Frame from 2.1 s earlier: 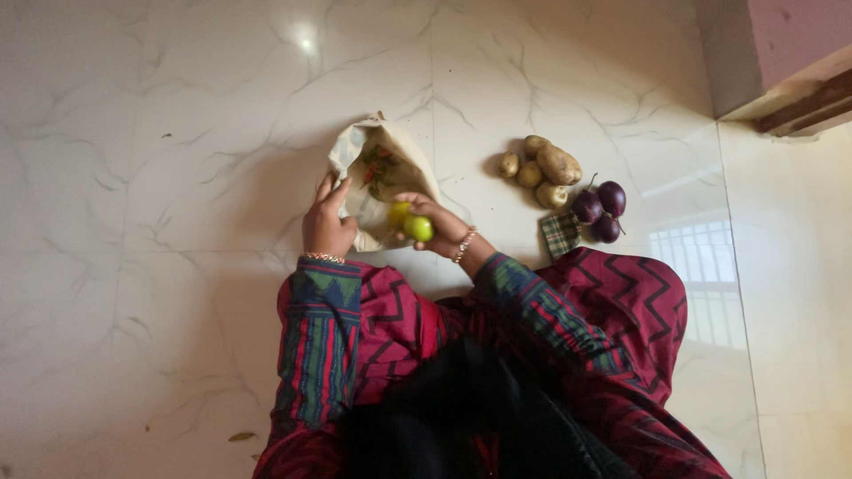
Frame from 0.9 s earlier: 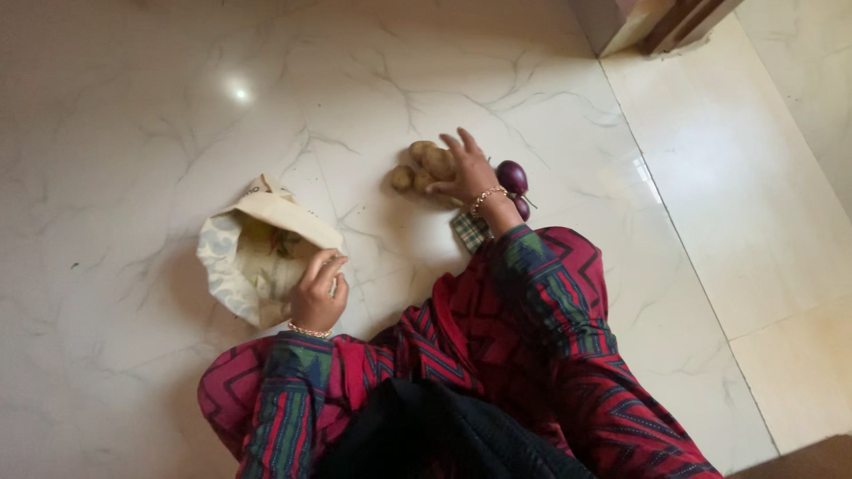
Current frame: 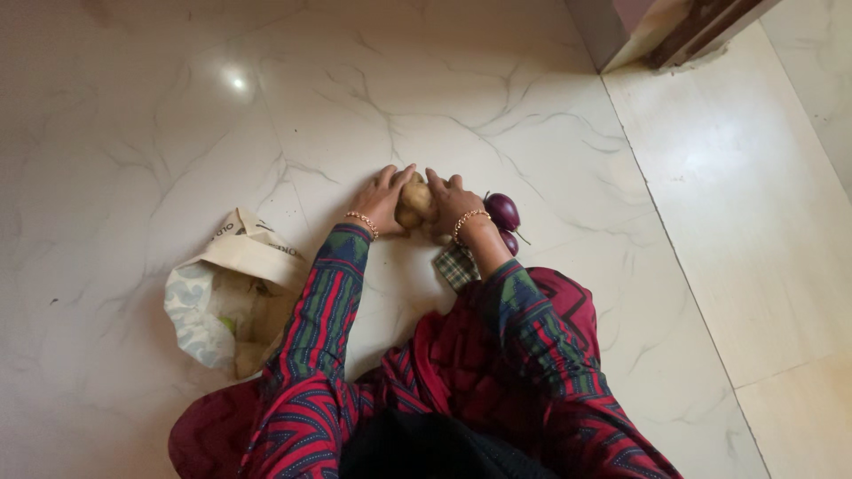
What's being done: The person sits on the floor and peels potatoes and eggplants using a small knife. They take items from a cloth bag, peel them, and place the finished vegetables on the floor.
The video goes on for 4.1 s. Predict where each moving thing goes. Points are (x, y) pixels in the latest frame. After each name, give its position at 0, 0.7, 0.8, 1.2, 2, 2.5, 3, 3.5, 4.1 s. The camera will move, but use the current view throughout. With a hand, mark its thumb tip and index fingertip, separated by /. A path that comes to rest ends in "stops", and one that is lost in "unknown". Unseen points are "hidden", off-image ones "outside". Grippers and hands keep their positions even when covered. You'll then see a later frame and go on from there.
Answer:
cream cloth bag: (236, 295) (236, 295) (236, 295) (236, 295) (236, 295) (236, 295) (261, 303) (270, 291) (284, 286)
bunch of brown potatoes: (415, 202) (412, 254) (412, 272) (410, 293) (302, 323) (278, 299) (276, 312) stops
small round potato: hidden hidden hidden hidden hidden (407, 338) (357, 317) (282, 301) (282, 301)
bunch of purple eggplants: (502, 218) (502, 218) (502, 218) (502, 218) (502, 218) (502, 218) (502, 218) (502, 218) (513, 198)
left hand: (405, 233)/(411, 165) (418, 279)/(389, 227) (417, 295)/(385, 244) (424, 310)/(385, 263) (321, 346)/(268, 291) (288, 306)/(258, 281) (245, 301)/(239, 291) (279, 300)/(265, 288) (286, 302)/(275, 288)
right hand: (434, 236)/(430, 169) (435, 277)/(412, 230) (436, 290)/(406, 245) (431, 318)/(400, 270) (341, 337)/(304, 297) (371, 310)/(360, 295) (353, 326)/(346, 306) (436, 246)/(432, 219) (494, 226)/(508, 183)

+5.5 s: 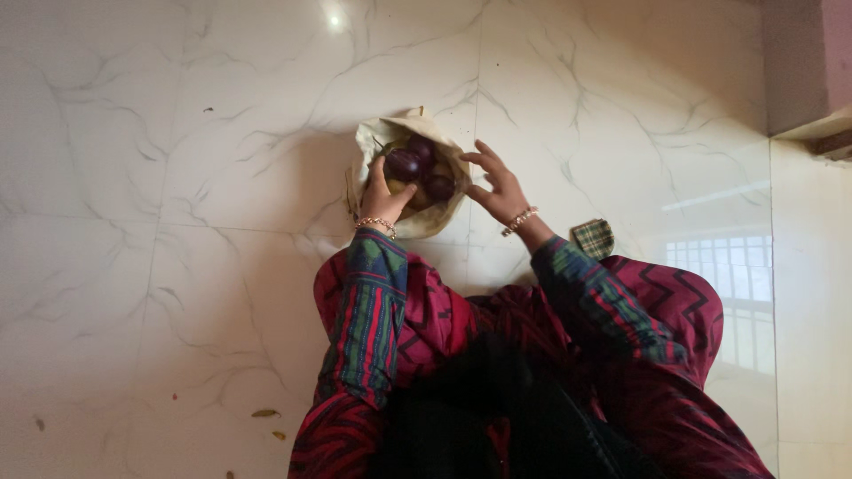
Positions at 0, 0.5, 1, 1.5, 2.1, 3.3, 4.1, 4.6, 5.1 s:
small round potato: hidden (395, 195) (472, 218) (491, 222) (500, 229) (510, 218) (506, 208) (505, 215) (496, 207)
small green checked cloth: (592, 238) (583, 248) (566, 211) (504, 217) (516, 220) (524, 214) (519, 210) (516, 203) (505, 206)
left hand: (411, 187)/(379, 156) (403, 201)/(389, 182) (453, 205)/(479, 199) (478, 206)/(495, 217) (489, 212)/(503, 222) (501, 208)/(504, 201) (495, 204)/(499, 193) (495, 206)/(510, 204) (489, 216)/(494, 197)
right hand: (467, 191)/(467, 157) (585, 250)/(594, 232) (566, 218)/(569, 200) (507, 234)/(504, 214) (517, 214)/(520, 206) (528, 208)/(524, 206) (524, 204)/(519, 197) (526, 199)/(522, 191) (511, 215)/(507, 203)

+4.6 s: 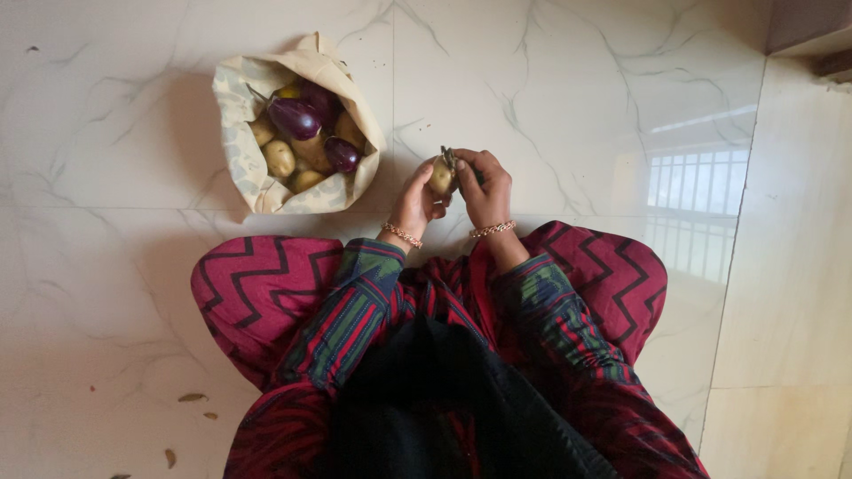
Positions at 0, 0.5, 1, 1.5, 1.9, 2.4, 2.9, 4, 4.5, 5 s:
small round potato: (441, 174) (431, 163) (429, 163) (428, 157) (438, 163) (445, 166) (448, 170) (451, 173) (457, 186) (457, 182)
small green checked cloth: (450, 164) (435, 171) (449, 169) (451, 167) (464, 161) (463, 154) (458, 155) (479, 188) (478, 187) (467, 183)
left hand: (426, 166)/(447, 159) (420, 178)/(429, 149) (424, 168)/(434, 152) (423, 167)/(427, 146) (430, 171)/(434, 148) (448, 183)/(440, 145) (452, 187)/(445, 150) (431, 171)/(445, 153) (453, 191)/(457, 162) (458, 194)/(456, 161)
right hand: (460, 163)/(455, 152) (440, 185)/(434, 172) (455, 174)/(452, 159) (455, 172)/(453, 159) (465, 161)/(466, 150) (470, 159)/(468, 145) (469, 155)/(464, 149) (478, 185)/(475, 168) (480, 188)/(476, 169) (476, 192)/(468, 175)

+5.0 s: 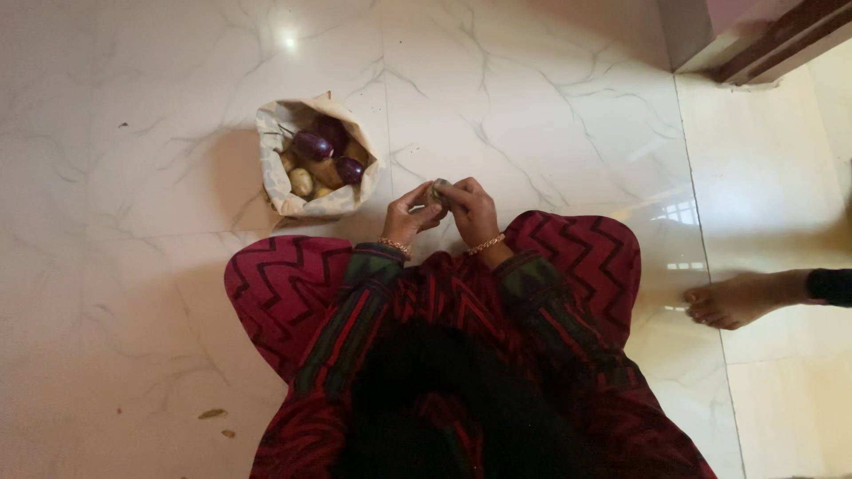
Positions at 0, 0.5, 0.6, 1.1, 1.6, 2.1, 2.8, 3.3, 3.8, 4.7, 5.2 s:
small round potato: (434, 196) (425, 187) (427, 188) (426, 189) (438, 192) (435, 193) (440, 198) (425, 190) (440, 191) (478, 177) (478, 179)
small green checked cloth: (441, 190) (437, 195) (439, 192) (446, 199) (457, 199) (455, 201) (455, 192) (446, 195) (448, 177) (489, 167) (490, 173)
left hand: (436, 203)/(432, 182) (423, 192)/(424, 178) (429, 195)/(428, 180) (431, 201)/(422, 174) (434, 204)/(428, 181) (438, 205)/(428, 178) (447, 214)/(440, 185) (424, 190)/(430, 178) (378, 178)/(443, 170) (341, 159)/(393, 110) (353, 140)/(402, 94)
right hand: (450, 198)/(440, 183) (445, 206)/(439, 185) (449, 201)/(440, 184) (453, 203)/(445, 180) (459, 198)/(452, 182) (458, 199)/(451, 180) (460, 195)/(451, 177) (451, 203)/(443, 180) (456, 190)/(450, 166) (466, 186)/(485, 160) (470, 185)/(483, 158)

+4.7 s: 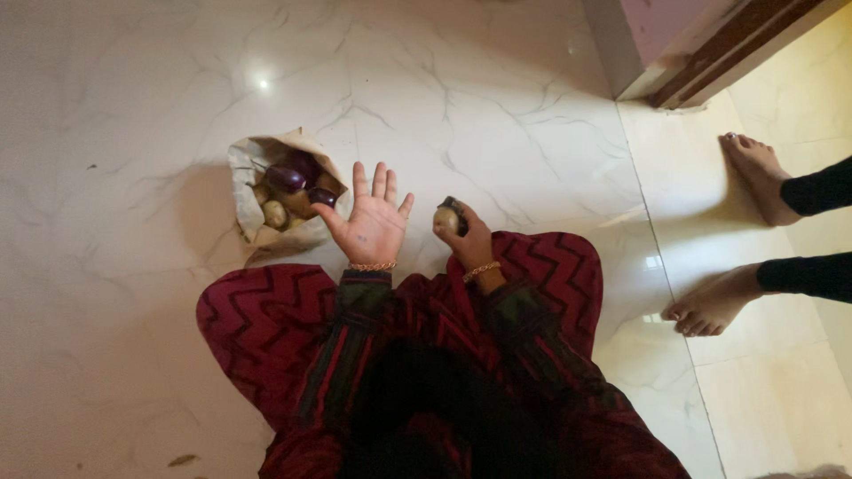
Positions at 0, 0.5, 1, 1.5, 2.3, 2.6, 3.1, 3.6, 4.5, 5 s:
small round potato: (446, 220) (446, 221) (449, 222) (422, 222) (434, 228) (442, 218) (513, 174) (507, 178) stops
small purple eggplant: (322, 197) (322, 197) (322, 197) (322, 197) (322, 197) (322, 197) (332, 208) (332, 204) (416, 254) (398, 237)
small green checked cloth: (455, 210) (457, 215) (458, 216) (433, 216) (448, 242) (451, 232) (485, 209) (520, 184) (439, 240) (428, 250)
left hand: (312, 209)/(362, 162) (324, 191)/(370, 147) (429, 219)/(423, 195) (430, 234)/(416, 210) (433, 246)/(429, 210) (425, 232)/(418, 200) (329, 219)/(336, 200) (343, 212)/(332, 184) (421, 262)/(419, 234) (409, 250)/(402, 225)
right hand: (435, 229)/(451, 203) (439, 227)/(449, 202) (442, 226)/(451, 201) (439, 230)/(433, 215) (445, 228)/(435, 218) (447, 219)/(444, 207) (511, 180)/(517, 164) (526, 176)/(519, 172) (436, 235)/(434, 228) (428, 245)/(418, 238)

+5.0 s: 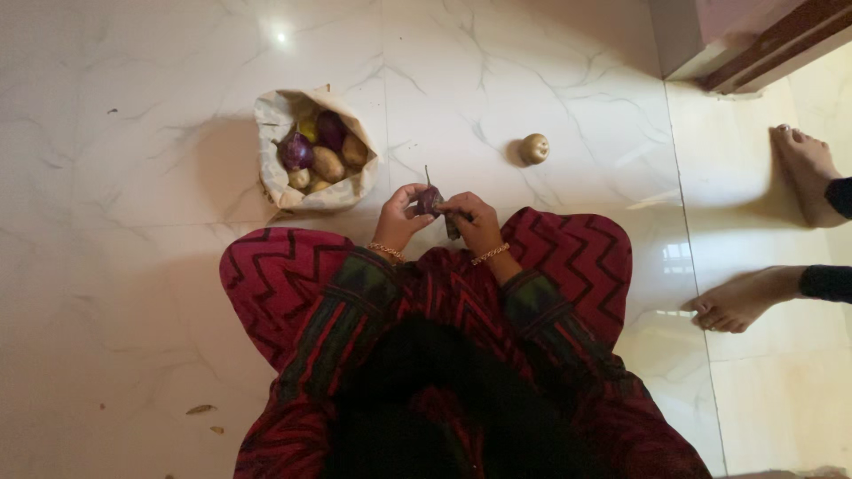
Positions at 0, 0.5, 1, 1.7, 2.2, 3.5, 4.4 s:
small purple eggplant: (427, 201) (422, 196) (424, 201) (428, 202) (443, 214) (429, 197) (435, 200)
small green checked cloth: (451, 220) (467, 210) (462, 213) (454, 225) (467, 214) (448, 210) (454, 210)
left hand: (431, 218)/(426, 191) (420, 200)/(407, 180) (427, 201)/(419, 186) (432, 214)/(424, 186) (437, 225)/(439, 197) (431, 207)/(427, 183) (436, 214)/(435, 185)
right hand: (451, 214)/(442, 206) (467, 203)/(461, 196) (464, 205)/(458, 199) (448, 217)/(444, 207) (457, 204)/(455, 200) (447, 201)/(442, 192) (450, 194)/(447, 186)

